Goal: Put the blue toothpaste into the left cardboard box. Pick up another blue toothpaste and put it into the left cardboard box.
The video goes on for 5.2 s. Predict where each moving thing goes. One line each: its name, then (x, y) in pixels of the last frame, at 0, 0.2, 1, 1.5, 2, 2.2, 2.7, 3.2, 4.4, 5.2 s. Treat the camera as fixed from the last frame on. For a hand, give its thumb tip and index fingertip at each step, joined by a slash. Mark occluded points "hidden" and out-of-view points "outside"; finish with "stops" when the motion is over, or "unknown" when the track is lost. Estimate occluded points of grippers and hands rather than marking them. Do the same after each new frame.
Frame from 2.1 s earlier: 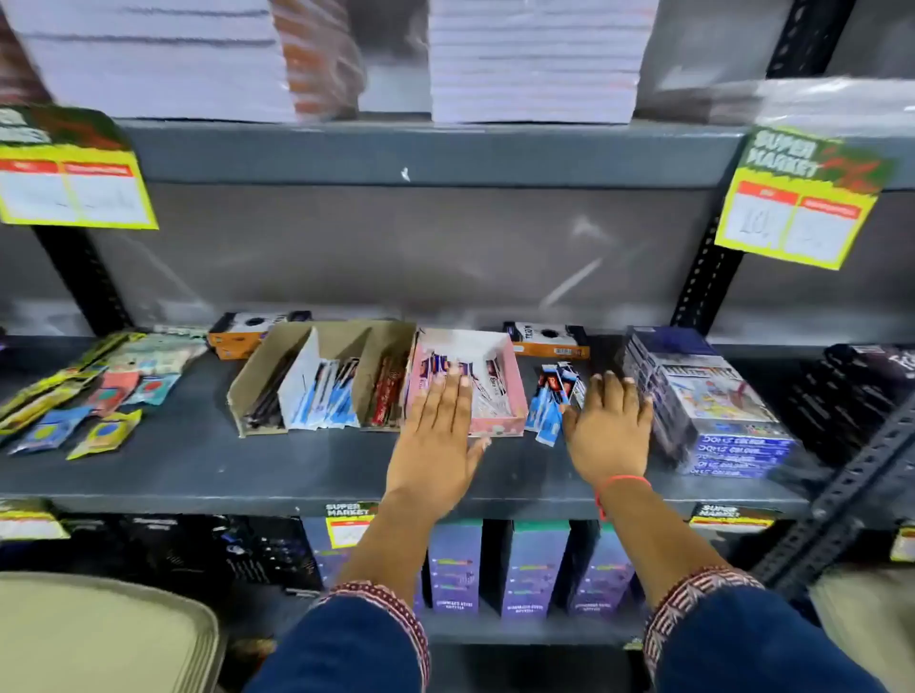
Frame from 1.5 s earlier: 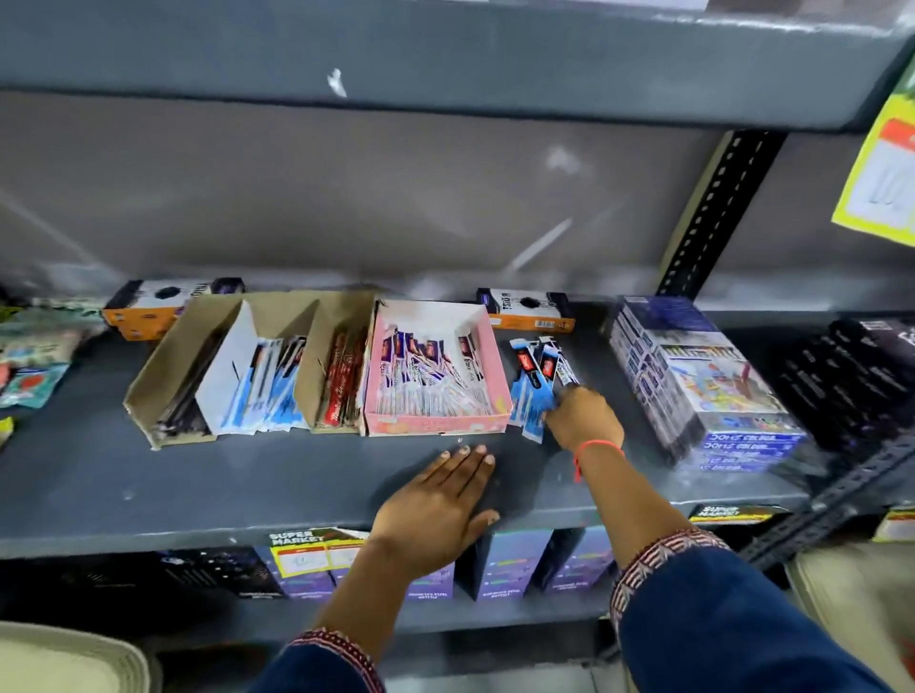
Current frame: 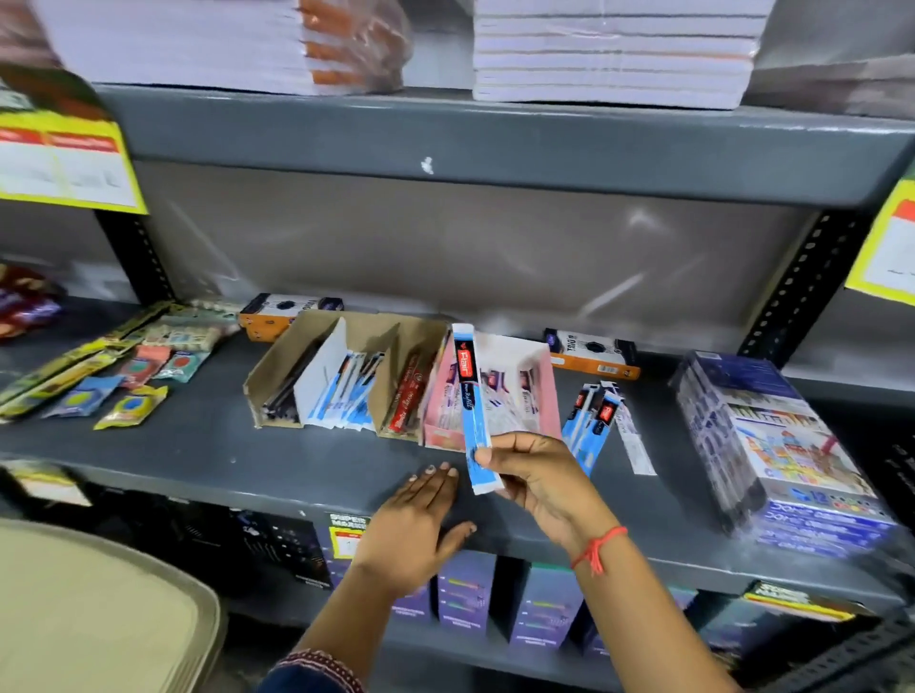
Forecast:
blue toothpaste packet: (473, 409) (382, 404) (364, 375) (363, 376) (369, 379) stops
blue toothpaste packet: (596, 433) (596, 433) (596, 433) (596, 433) (596, 433) (596, 433) (596, 433) (598, 428) (377, 400) (327, 404)
left hand: (472, 520)/(454, 464) (367, 469)/(345, 430) (321, 467)/(320, 461) (323, 466)/(319, 449) (322, 469)/(321, 465) (320, 468)/(320, 464) (331, 459)/(317, 422) (358, 462)/(313, 432) (345, 449)/(292, 424) (297, 442)/(249, 419)
right hand: (470, 457)/(478, 458) (386, 440)/(399, 425) (351, 392)/(351, 393) (354, 396)/(353, 399) (359, 405)/(361, 394) (356, 403)/(360, 398) (423, 400)/(420, 381) (594, 438)/(614, 437) (370, 442)/(368, 440) (325, 427)/(313, 419)

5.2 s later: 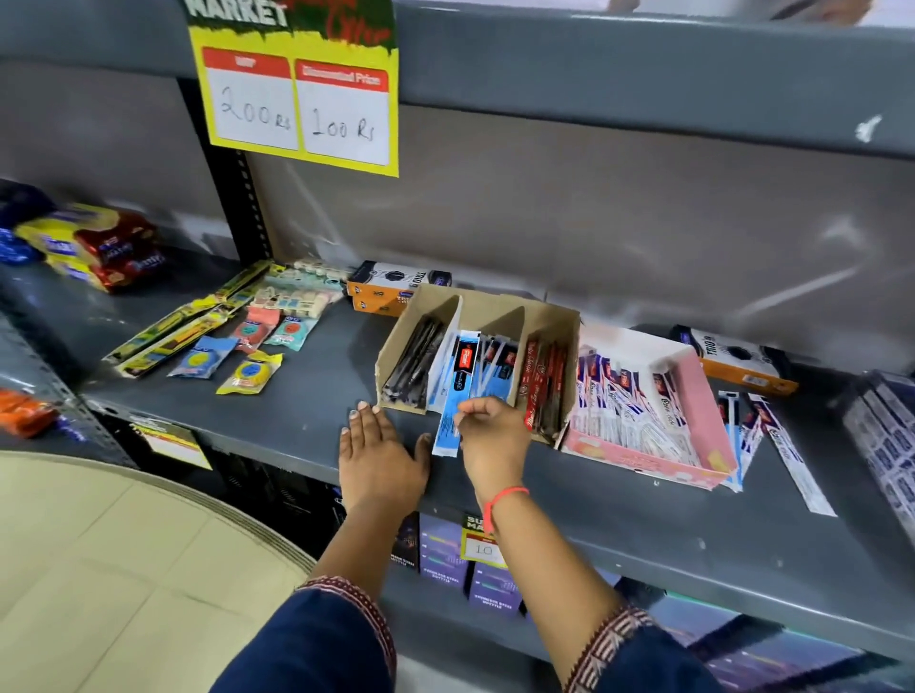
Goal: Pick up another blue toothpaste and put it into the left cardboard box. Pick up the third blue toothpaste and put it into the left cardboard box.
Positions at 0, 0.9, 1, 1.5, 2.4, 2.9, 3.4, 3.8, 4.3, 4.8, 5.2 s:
blue toothpaste packet: (456, 393) (478, 370) (479, 375) (479, 375) hidden hidden hidden hidden hidden hidden hidden
blue toothpaste packet: (732, 439) (732, 439) (732, 439) (732, 439) (747, 429) (765, 472) (675, 457) (518, 424) (477, 400) stops
left hand: (421, 431)/(369, 399) (419, 431)/(369, 398) (419, 433)/(370, 400) (464, 451)/(400, 422) (597, 486)/(525, 447) (598, 485)/(526, 446) (584, 484)/(522, 443) (471, 465)/(436, 437) (458, 466)/(443, 445) (444, 453)/(415, 416) (418, 449)/(388, 413)
right hand: (459, 420)/(447, 410) (479, 391)/(476, 379) (481, 397)/(470, 377) (781, 475)/(783, 452) (751, 458)/(752, 461) (748, 528)/(777, 538) (679, 514)/(695, 519) (520, 469)/(528, 474) (467, 434)/(478, 428) (478, 422)/(479, 414) (474, 421)/(478, 405)

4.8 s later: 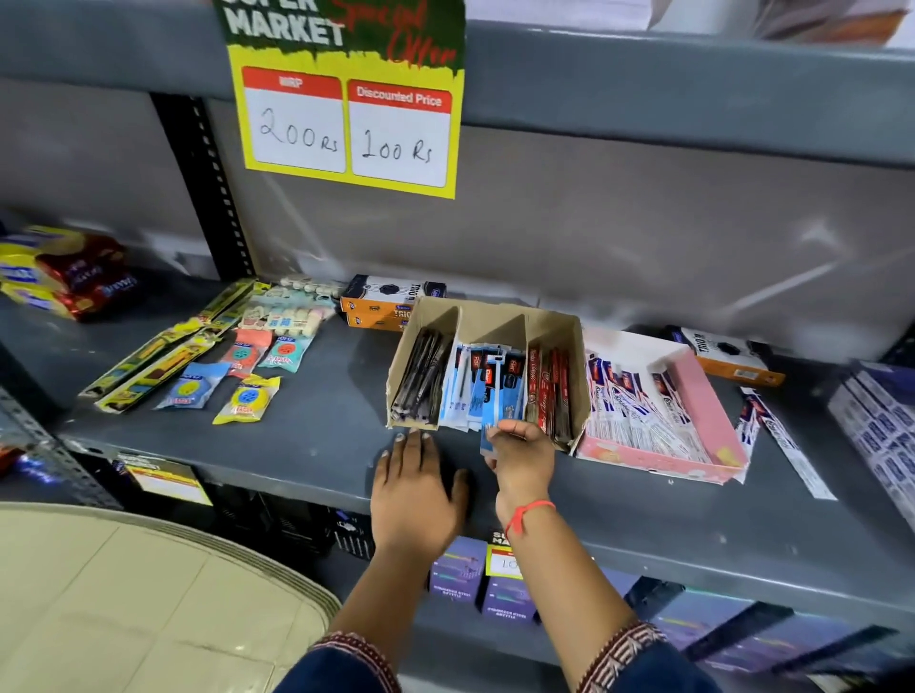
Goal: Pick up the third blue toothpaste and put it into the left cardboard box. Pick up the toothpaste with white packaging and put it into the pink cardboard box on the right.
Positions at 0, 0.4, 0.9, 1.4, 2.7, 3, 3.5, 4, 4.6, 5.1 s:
white toothpaste packet: (788, 443) (788, 443) (788, 443) (788, 443) (788, 443) (788, 443) (799, 446) (805, 442) (858, 424) (743, 438)
left hand: (461, 468)/(427, 433) (435, 466)/(399, 431) (424, 477)/(397, 447) (421, 475)/(397, 442) (473, 485)/(432, 447) (540, 488)/(492, 447) (541, 488)/(492, 452) (551, 493)/(493, 450) (544, 488)/(496, 447) (544, 487)/(494, 446)
right hand: (492, 434)/(496, 426) (488, 433)/(491, 417) (479, 455)/(499, 429) (500, 441)/(516, 437) (750, 492)/(742, 474) (827, 480)/(831, 473) (802, 479)/(802, 480) (816, 479)/(832, 480) (802, 471)/(796, 460) (714, 494)/(710, 500)

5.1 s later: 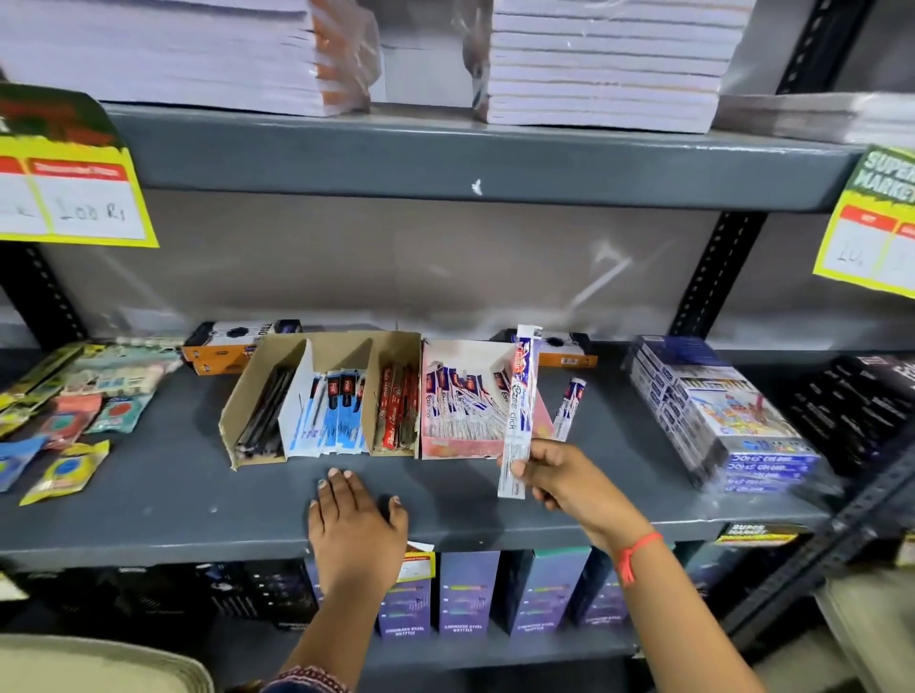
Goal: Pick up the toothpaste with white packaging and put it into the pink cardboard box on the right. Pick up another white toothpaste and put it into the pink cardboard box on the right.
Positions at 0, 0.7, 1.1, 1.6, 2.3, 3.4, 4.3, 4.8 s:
white toothpaste packet: (520, 412) (488, 368) (490, 402) (486, 406) (486, 406) (486, 406) hidden hidden
white toothpaste packet: (566, 412) (566, 412) (566, 412) (570, 414) (585, 417) (528, 357) (480, 401) (488, 402)
left hand: (387, 492)/(340, 465) (424, 481)/(374, 455) stops
right hand: (506, 463)/(496, 467) (508, 407)/(495, 387) (512, 418)/(501, 419) (569, 418)/(588, 402) (591, 419)/(592, 418) (524, 389)/(533, 377) (478, 415)/(474, 413) (520, 407)/(513, 405)

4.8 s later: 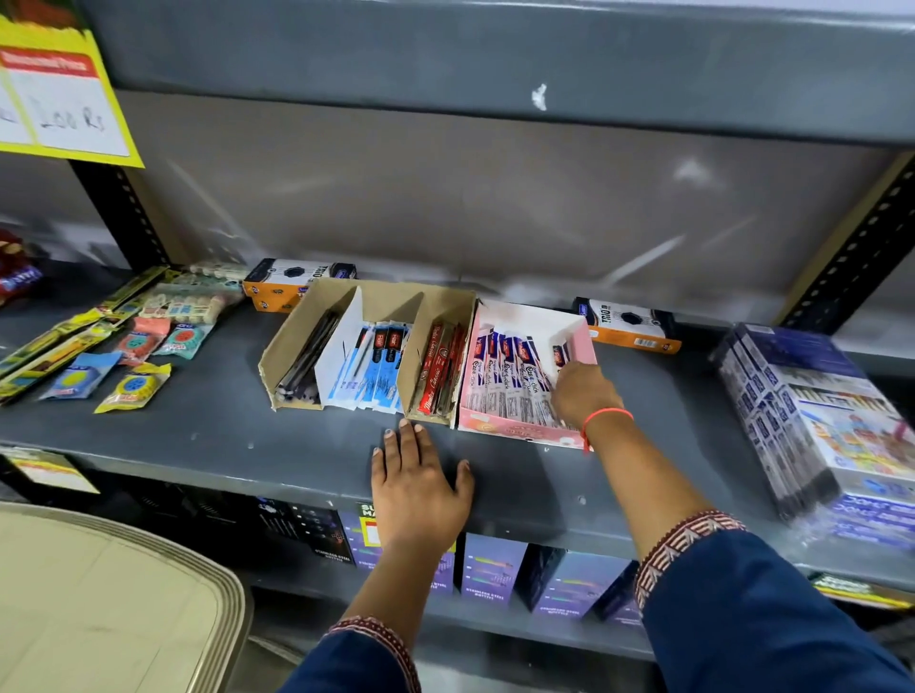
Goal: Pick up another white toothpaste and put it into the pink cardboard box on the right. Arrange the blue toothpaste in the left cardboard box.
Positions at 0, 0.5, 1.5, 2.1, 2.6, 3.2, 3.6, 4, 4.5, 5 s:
white toothpaste packet: (538, 379) (538, 379) (544, 375) (563, 358) (540, 375) (526, 369) (526, 369) hidden hidden hidden
left hand: (460, 457)/(412, 414) (461, 455)/(412, 414) (461, 455)/(412, 414) (461, 457)/(413, 415) (460, 454)/(410, 414) (461, 455)/(412, 414) (461, 455)/(413, 414) (432, 450)/(395, 418) (317, 447)/(287, 423) (319, 441)/(283, 408)
right hand: (575, 390)/(568, 386) (562, 405)/(559, 402) (563, 413)/(564, 414) (577, 386)/(568, 386) (528, 387)/(531, 369) (502, 398)/(526, 364) (482, 387)/(503, 361) (498, 353)/(506, 321) (336, 422)/(345, 402) (342, 396)/(347, 386)

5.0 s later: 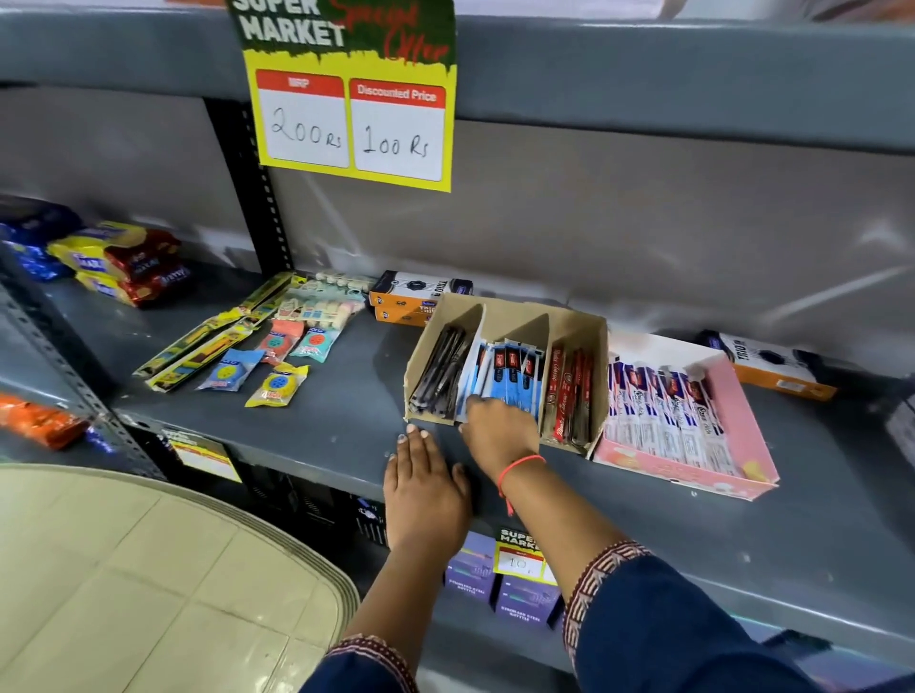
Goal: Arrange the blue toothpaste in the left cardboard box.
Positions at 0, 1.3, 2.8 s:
left hand: (455, 456)/(419, 420) (452, 452)/(399, 413) (452, 453)/(401, 414)
right hand: (475, 412)/(475, 403) (490, 422)/(486, 404) (480, 425)/(509, 384)

